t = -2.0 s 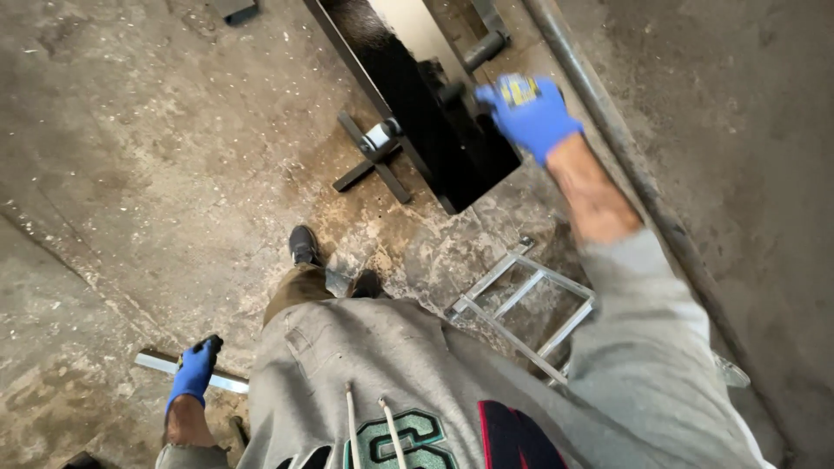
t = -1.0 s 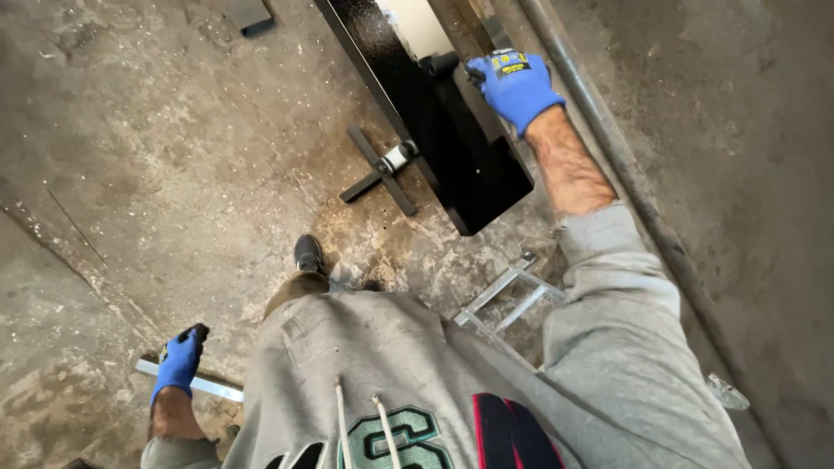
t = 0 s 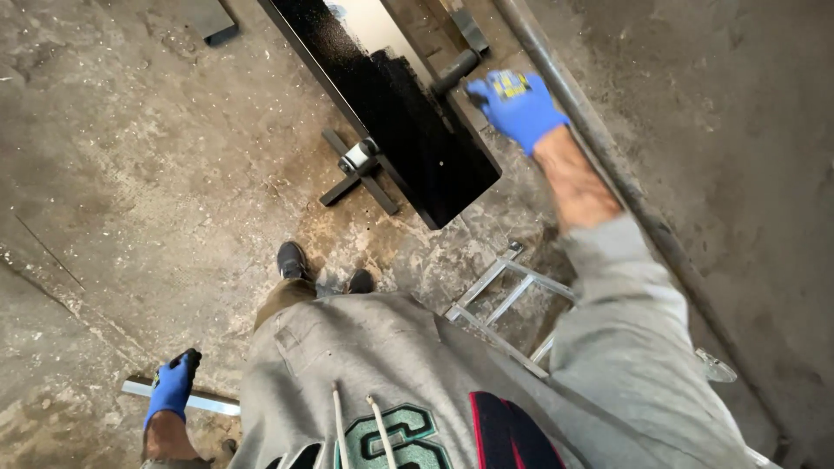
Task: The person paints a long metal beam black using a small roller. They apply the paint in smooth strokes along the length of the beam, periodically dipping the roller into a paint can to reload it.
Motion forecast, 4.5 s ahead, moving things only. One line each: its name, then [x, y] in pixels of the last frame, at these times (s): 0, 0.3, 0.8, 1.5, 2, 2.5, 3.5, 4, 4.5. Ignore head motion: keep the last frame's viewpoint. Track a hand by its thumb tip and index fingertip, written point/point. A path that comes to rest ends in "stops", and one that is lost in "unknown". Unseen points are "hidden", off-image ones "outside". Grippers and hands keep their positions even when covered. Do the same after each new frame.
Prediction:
small black paint roller: [460, 89] [501, 153] [457, 86] [506, 174] [433, 62] [448, 95] [392, 42] [380, 37] outside
left hand: [193, 337]/[200, 337] [204, 338]/[210, 340] [200, 329]/[206, 329] [209, 312]/[215, 313] [156, 304]/[162, 306] [164, 260]/[169, 264] [124, 224]/[129, 230] [78, 214]/[84, 225] [89, 201]/[98, 208]
right hand: [488, 108]/[475, 96] [530, 175]/[513, 156] [484, 102]/[470, 88] [538, 199]/[521, 178] [466, 84]/[448, 68] [481, 120]/[459, 99] [424, 62]/[403, 49] [416, 63]/[392, 43] [382, 22]/[357, 1]

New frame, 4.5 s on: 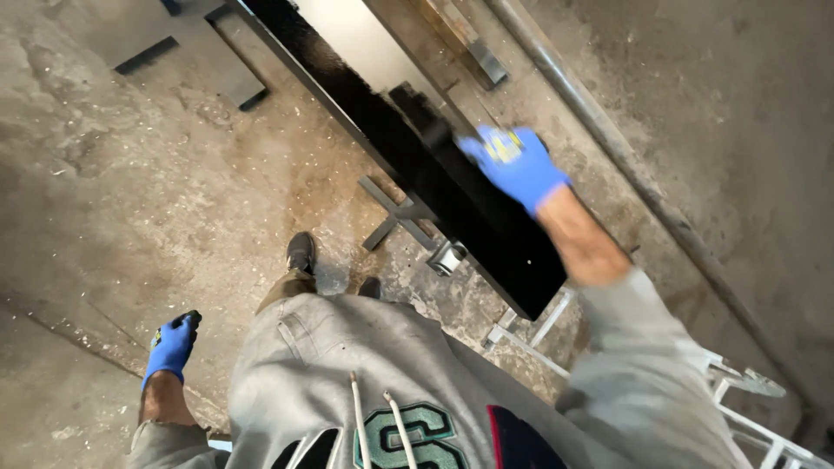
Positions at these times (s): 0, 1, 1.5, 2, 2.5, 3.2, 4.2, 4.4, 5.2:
small black paint roller: [453, 138] [451, 148] [397, 90] [546, 192] [461, 98] [467, 114] [584, 198] [569, 191] [505, 160]
left hand: [194, 313]/[198, 314] [194, 301]/[196, 303] [173, 333]/[180, 336] [206, 285]/[207, 290] [198, 327]/[203, 329] [203, 302]/[205, 303] [202, 325]/[207, 323] [205, 324]/[209, 325] [200, 335]/[207, 333]
right hand: [484, 157]/[462, 144] [483, 166]/[460, 152] [430, 109]/[410, 96] [564, 221]/[555, 197] [489, 117]/[474, 105] [490, 125]/[480, 122] [606, 222]/[610, 195] [592, 220]/[594, 192] [531, 185]/[521, 161]

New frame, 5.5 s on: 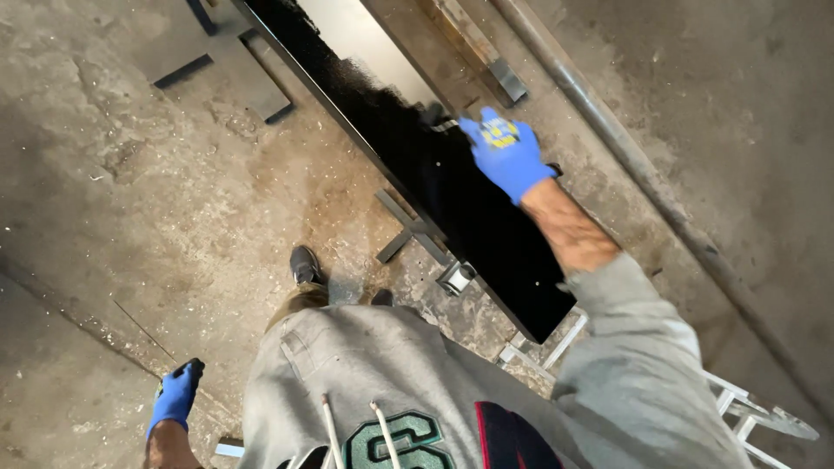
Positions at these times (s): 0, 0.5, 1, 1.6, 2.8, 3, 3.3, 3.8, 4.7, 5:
small black paint roller: [448, 122] [475, 149] [484, 153] [448, 98] [466, 140] [452, 142] [379, 62] [447, 120] outside outside
left hand: [198, 356]/[204, 356] [190, 321]/[195, 325] [163, 291]/[170, 294] [155, 297]/[163, 304] [158, 273]/[165, 278] [148, 265]/[154, 271] [158, 278]/[165, 283] [165, 287]/[172, 295] [22, 347]/[42, 343] outside
right hand: [479, 149]/[465, 126] [497, 164]/[485, 150] [500, 164]/[500, 155] [458, 102]/[468, 108] [499, 166]/[483, 146] [483, 159]/[470, 144] [405, 80]/[398, 74] [473, 136]/[464, 132] outside outside

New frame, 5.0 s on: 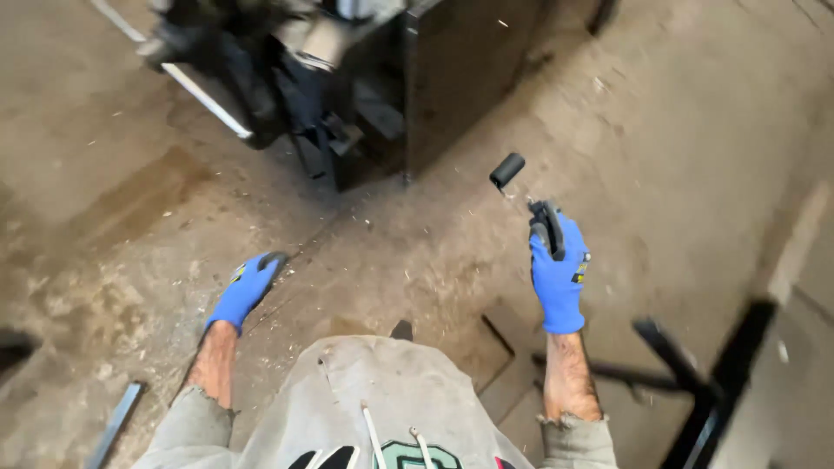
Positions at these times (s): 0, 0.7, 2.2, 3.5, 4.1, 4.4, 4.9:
small black paint roller: [523, 197] outside outside outside outside outside outside
left hand: [275, 263]/[278, 260] outside outside outside outside outside outside
right hand: [539, 229]/[547, 209] outside outside outside outside outside outside

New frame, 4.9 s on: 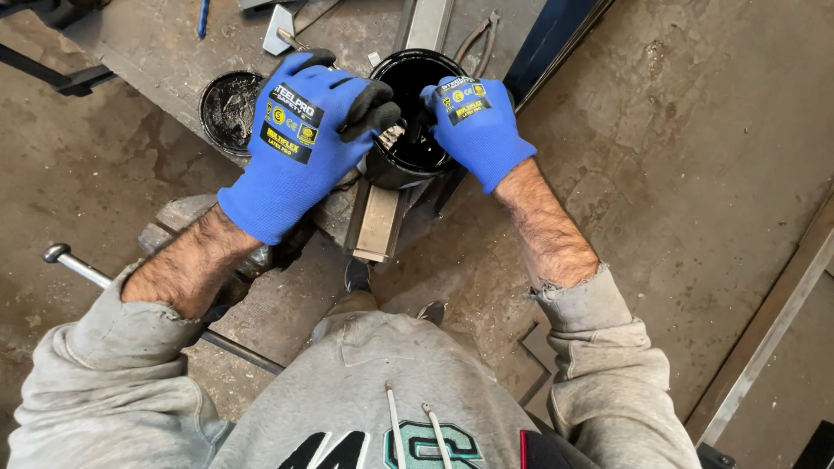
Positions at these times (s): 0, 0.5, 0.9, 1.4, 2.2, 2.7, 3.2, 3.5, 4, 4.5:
small black paint roller: [422, 124] [421, 124] [420, 123] [421, 120] [420, 121] [421, 120] [422, 121] [422, 119] [426, 127] [446, 128]
thin blue-handled brush: [394, 113] hidden hidden hidden hidden hidden hidden hidden hidden [327, 108]
left hand: [390, 123]/[382, 97] [393, 113]/[381, 95] [391, 119]/[383, 94] [387, 118]/[376, 100] [390, 123]/[379, 108] [396, 121]/[382, 109] [390, 127]/[381, 111] [383, 136]/[386, 108] [383, 130]/[378, 107] [290, 126]/[276, 101]
right hand: [437, 121]/[433, 104] [441, 117]/[438, 100] [442, 114]/[440, 102] [442, 120]/[439, 99] [443, 119]/[442, 101] [443, 114]/[436, 108] [443, 109]/[442, 110] [444, 113]/[440, 106] [445, 125]/[439, 106] [476, 140]/[484, 122]

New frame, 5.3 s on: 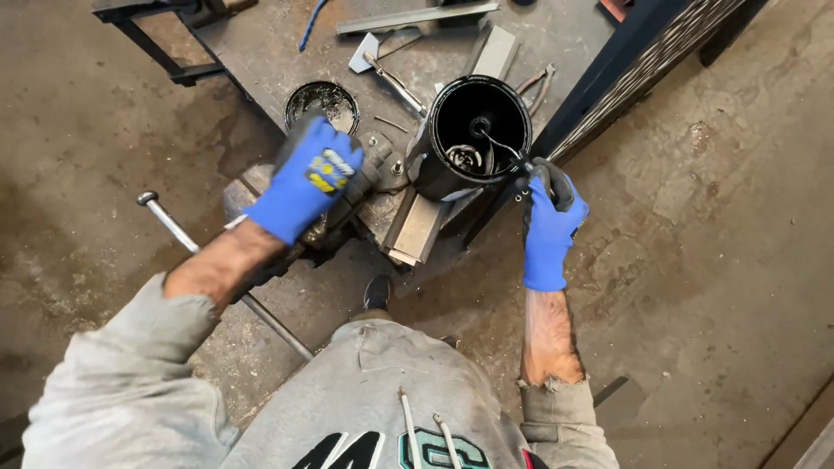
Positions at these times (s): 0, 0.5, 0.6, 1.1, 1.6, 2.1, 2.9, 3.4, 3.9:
small black paint roller: [504, 147] [521, 141] [523, 143] [510, 152] [602, 239] outside outside outside outside
left hand: [346, 164]/[351, 152] [355, 180]/[354, 174] [357, 184]/[350, 174] [380, 172]/[378, 136] [511, 277]/[527, 273] [667, 369]/[660, 367] [718, 447]/[709, 437] [626, 404]/[614, 396] [644, 392]/[630, 384]
right hand: [538, 170]/[537, 160] [548, 172]/[540, 162] [549, 174]/[539, 164] [539, 181]/[538, 167] [628, 286]/[634, 263] outside outside outside outside

